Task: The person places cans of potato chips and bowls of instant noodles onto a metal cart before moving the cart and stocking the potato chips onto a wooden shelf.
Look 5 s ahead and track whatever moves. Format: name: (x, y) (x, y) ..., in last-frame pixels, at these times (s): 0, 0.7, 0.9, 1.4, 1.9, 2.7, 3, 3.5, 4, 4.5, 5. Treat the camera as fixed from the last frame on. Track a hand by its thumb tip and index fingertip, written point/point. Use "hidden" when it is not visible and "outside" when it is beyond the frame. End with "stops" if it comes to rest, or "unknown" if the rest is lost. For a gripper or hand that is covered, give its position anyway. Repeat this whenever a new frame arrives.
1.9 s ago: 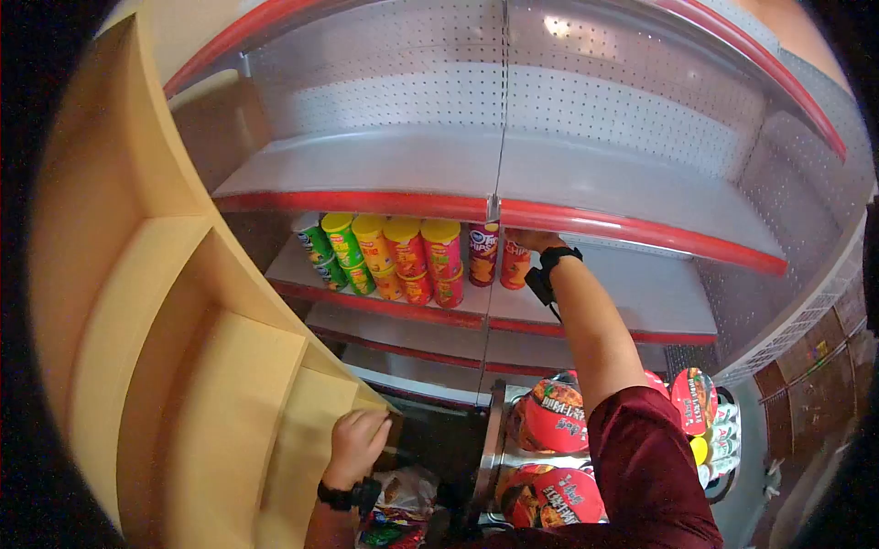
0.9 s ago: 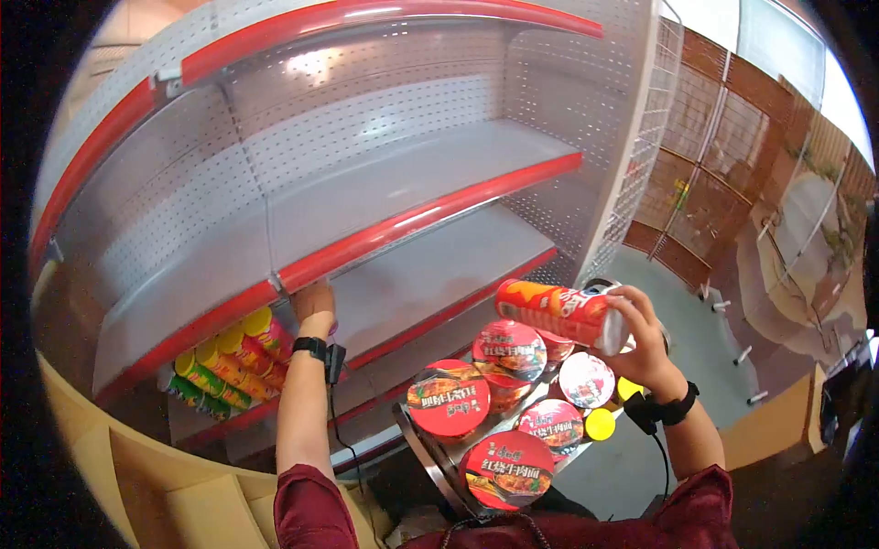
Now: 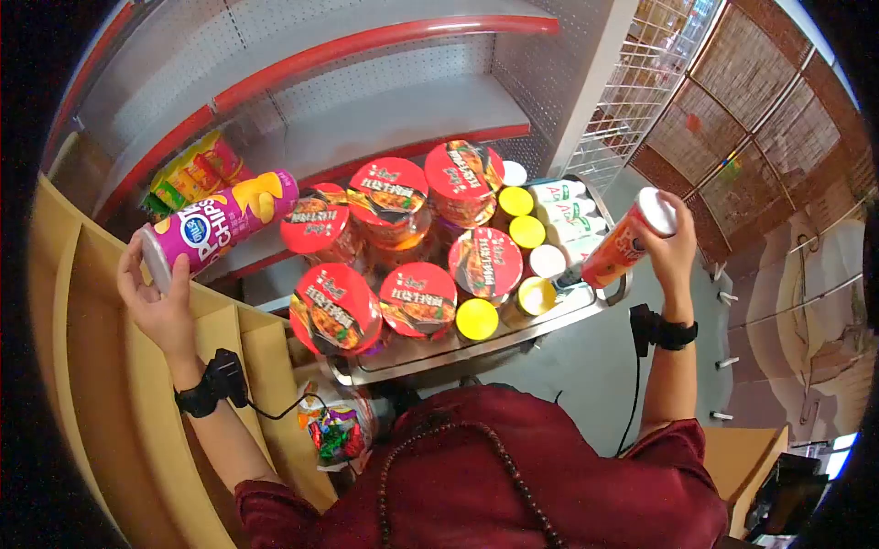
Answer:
tall red chip can: (625, 243) (604, 291) (603, 291) (602, 292) (603, 291) (601, 290) (604, 288) (601, 292) (621, 283) (534, 235) (467, 238)
tall purple chip can: (220, 225) (372, 332) (392, 350) (376, 382) (401, 360) (402, 351) (401, 353) (402, 352) (395, 355) stops
left hand: (174, 253)/(140, 236) (359, 360)/(323, 303) (395, 376)/(375, 332) (376, 403)/(349, 362) (415, 379)/(407, 350) (412, 368)/(412, 343) (413, 368)/(412, 343) (416, 375)/(412, 343) (390, 381)/(380, 369) (366, 390)/(359, 383) (349, 412)/(343, 407)
right hand: (636, 222)/(662, 197) (607, 299)/(626, 270) (599, 298)/(625, 268) (604, 292)/(634, 265) (604, 292)/(632, 264) (606, 293)/(627, 261) (607, 293)/(626, 260) (602, 288)/(628, 260) (629, 272)/(652, 245) (593, 214)/(590, 203) (518, 230)/(527, 206)

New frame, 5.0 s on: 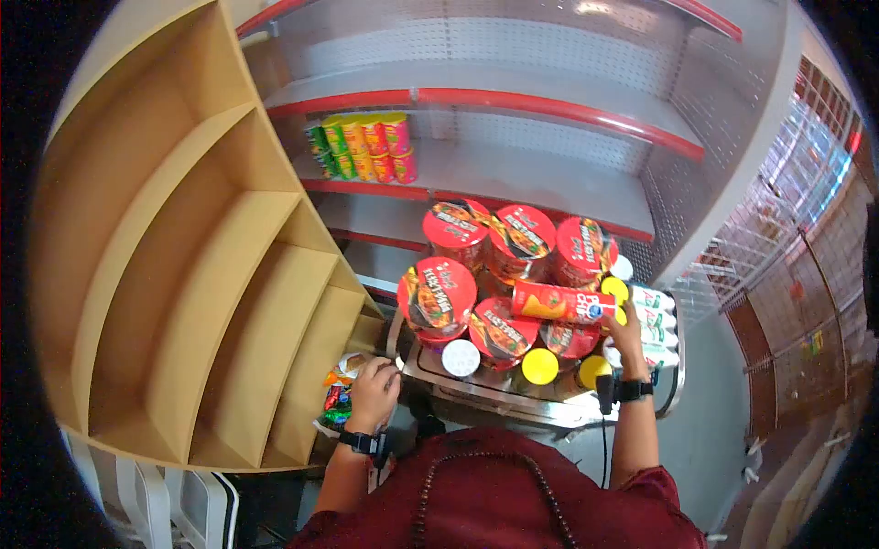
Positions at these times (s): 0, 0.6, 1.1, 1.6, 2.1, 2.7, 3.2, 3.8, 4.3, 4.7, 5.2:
pink chip can with yellow lid: (396, 135) (396, 135) (396, 135) (389, 130) (466, 128) (588, 322) stops
red chip can with yellow lid: (375, 136) (375, 136) (375, 136) (375, 136) (380, 136) (381, 137) (393, 161) (517, 288) (507, 316) (500, 311) (500, 311)
left hand: (397, 377)/(395, 370) (359, 333)/(357, 330) (342, 225)/(339, 209) (368, 135)/(365, 119) (373, 135)/(373, 125) (381, 137)/(379, 120) (386, 152)/(367, 114) (514, 312)/(530, 258) (499, 330)/(522, 296) (378, 237)/(376, 224) (324, 249)/(324, 248)
right hand: (606, 314)/(622, 298) (587, 249)/(595, 237) (410, 160)/(423, 132) (382, 136)/(389, 110) (459, 147)/(480, 99) (579, 333)/(624, 301) (564, 345)/(609, 308) (568, 352)/(607, 311) (603, 355)/(644, 316) (555, 230)/(561, 199) (405, 168)/(408, 142)

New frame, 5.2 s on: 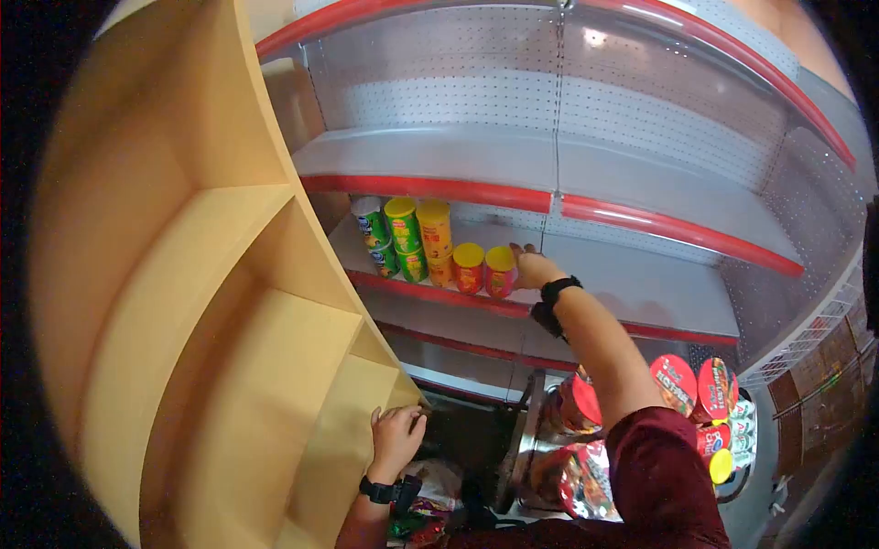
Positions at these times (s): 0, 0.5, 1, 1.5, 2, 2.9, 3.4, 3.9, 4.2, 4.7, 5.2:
pink chip can with yellow lid: (500, 272) (522, 285) (746, 354) (781, 453) (761, 443) (748, 441) (738, 455) (747, 457) stops
red chip can with yellow lid: (468, 268) (468, 268) (474, 257) (589, 344) (721, 459) (694, 483) stops
left hand: (424, 417)/(419, 412) (465, 312)/(460, 286) (488, 273)/(487, 255) (589, 332)/(579, 287) (722, 468)/(740, 427) (689, 503)/(721, 470) (687, 502)/(716, 465) (637, 477)/(633, 458) (487, 434)/(474, 422) (414, 278)/(393, 258) (413, 244)/(387, 229)
right hand: (514, 289)/(513, 250) (525, 296)/(515, 256) (742, 381)/(776, 332) (779, 454)/(808, 435) (757, 447)/(779, 427) (736, 457)/(757, 428) (720, 468)/(743, 444) (754, 468)/(778, 442) (758, 406)/(769, 380) (485, 281)/(488, 244) (424, 249)/(445, 219)

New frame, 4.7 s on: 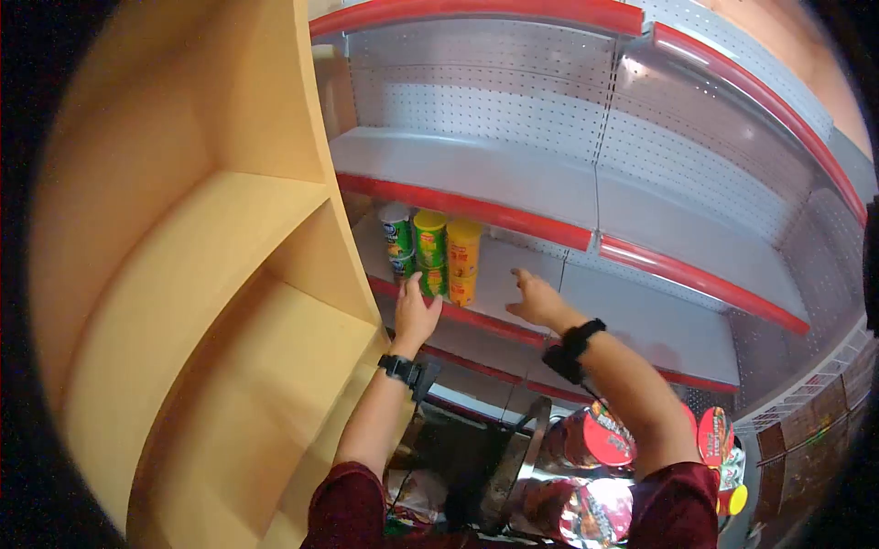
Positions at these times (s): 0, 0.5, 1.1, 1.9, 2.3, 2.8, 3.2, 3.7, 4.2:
yellow chip can: (464, 246) (462, 246) (459, 272) (779, 455) (768, 519) (749, 496) (746, 495) (752, 491) (752, 491)
green chip can with yellow lid: (430, 240) (430, 239) (419, 272) (598, 509) (659, 545) (677, 544) (670, 530) (671, 473) (616, 494)
left hand: (438, 297)/(418, 273) (437, 259)/(412, 239) (444, 294)/(408, 271) (602, 540)/(543, 476) outside/(669, 526) outside/(694, 529) (679, 545)/(680, 515) (682, 491)/(682, 453) (634, 519)/(625, 477)
right hand: (509, 310)/(517, 272) (450, 268)/(473, 238) (462, 299)/(476, 257) (759, 480)/(781, 433) (761, 523)/(774, 509) (738, 502)/(755, 490) (729, 507)/(747, 489) (738, 518)/(753, 508) (761, 507)/(772, 501)

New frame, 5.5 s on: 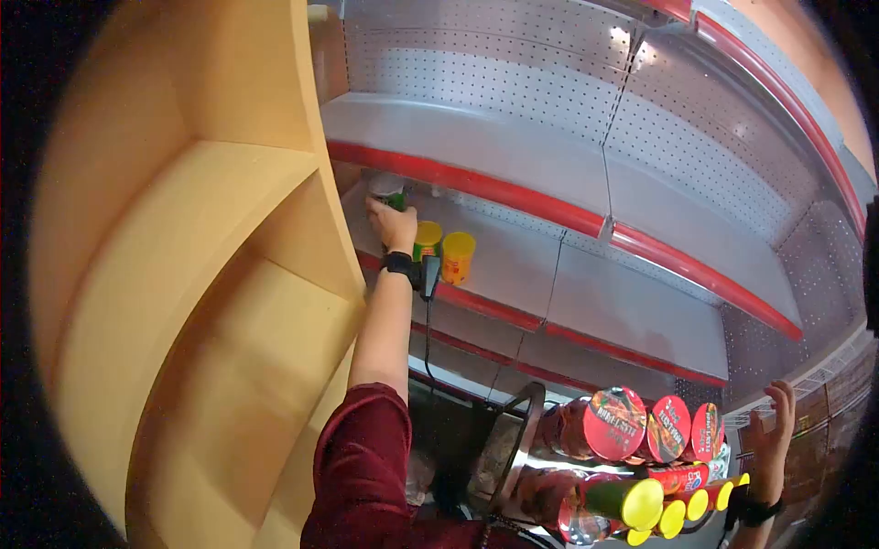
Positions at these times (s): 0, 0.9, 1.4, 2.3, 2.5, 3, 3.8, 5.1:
green chip can with clear lid: (389, 195) (421, 388) (439, 436) (594, 547) outside (628, 535) (627, 531) (612, 524)
yellow chip can: (456, 257) (452, 257) (505, 326) (758, 489) (765, 478) (747, 453) (729, 426) (729, 425)
left hand: (405, 205)/(364, 196) (433, 406)/(379, 371) (426, 437)/(377, 399) outside/(507, 536) outside (598, 536)/(566, 528) (600, 538)/(596, 504) (595, 539)/(586, 502)
right hand: (758, 418)/(771, 389) (447, 266)/(459, 232) (526, 348)/(512, 296) (762, 501)/(784, 473) (769, 491)/(791, 465) (750, 461)/(773, 433) (730, 442)/(751, 410) (749, 496)/(759, 485)

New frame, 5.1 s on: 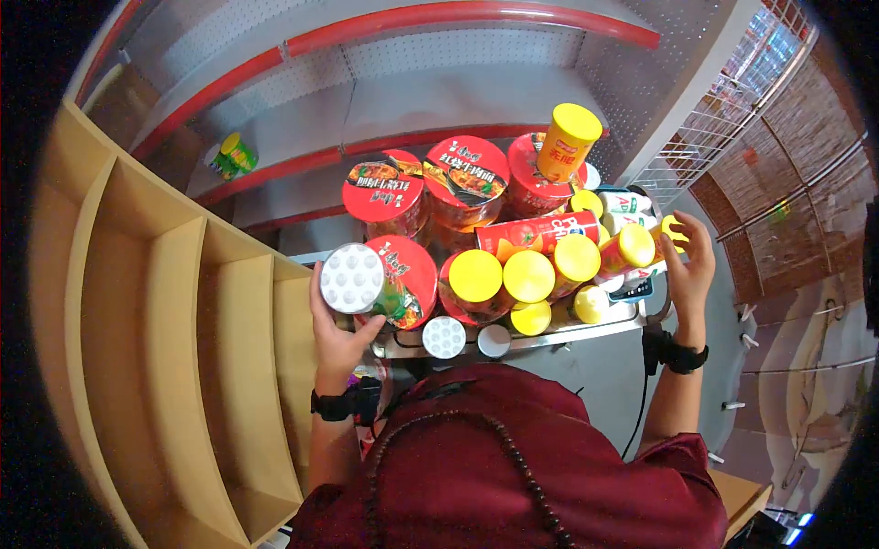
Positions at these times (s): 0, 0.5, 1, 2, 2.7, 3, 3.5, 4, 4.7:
green chip can with yellow lid: (239, 152) (239, 152) (239, 152) (235, 150) (272, 162) (276, 169) (448, 138) (568, 174) (605, 217)
green chip can with clear lid: (221, 162) (221, 162) (221, 162) (221, 162) (221, 162) (221, 162) (226, 163) (223, 150) (348, 155)
left hand: (382, 317)/(317, 262) (298, 305)/(283, 281) (250, 265)/(240, 255) (246, 148)/(231, 150) (294, 189)/(245, 130) (278, 177)/(256, 130) (231, 156)/(217, 160) (225, 141)/(207, 142) (349, 172)/(327, 117)
right hand: (664, 234)/(674, 213) (647, 225)/(656, 204) (611, 183)/(618, 154) (665, 244)/(666, 212) (292, 177)/(261, 140) (295, 181)/(265, 150) (454, 167)/(454, 80) (570, 202)/(608, 121) (591, 233)/(644, 181)

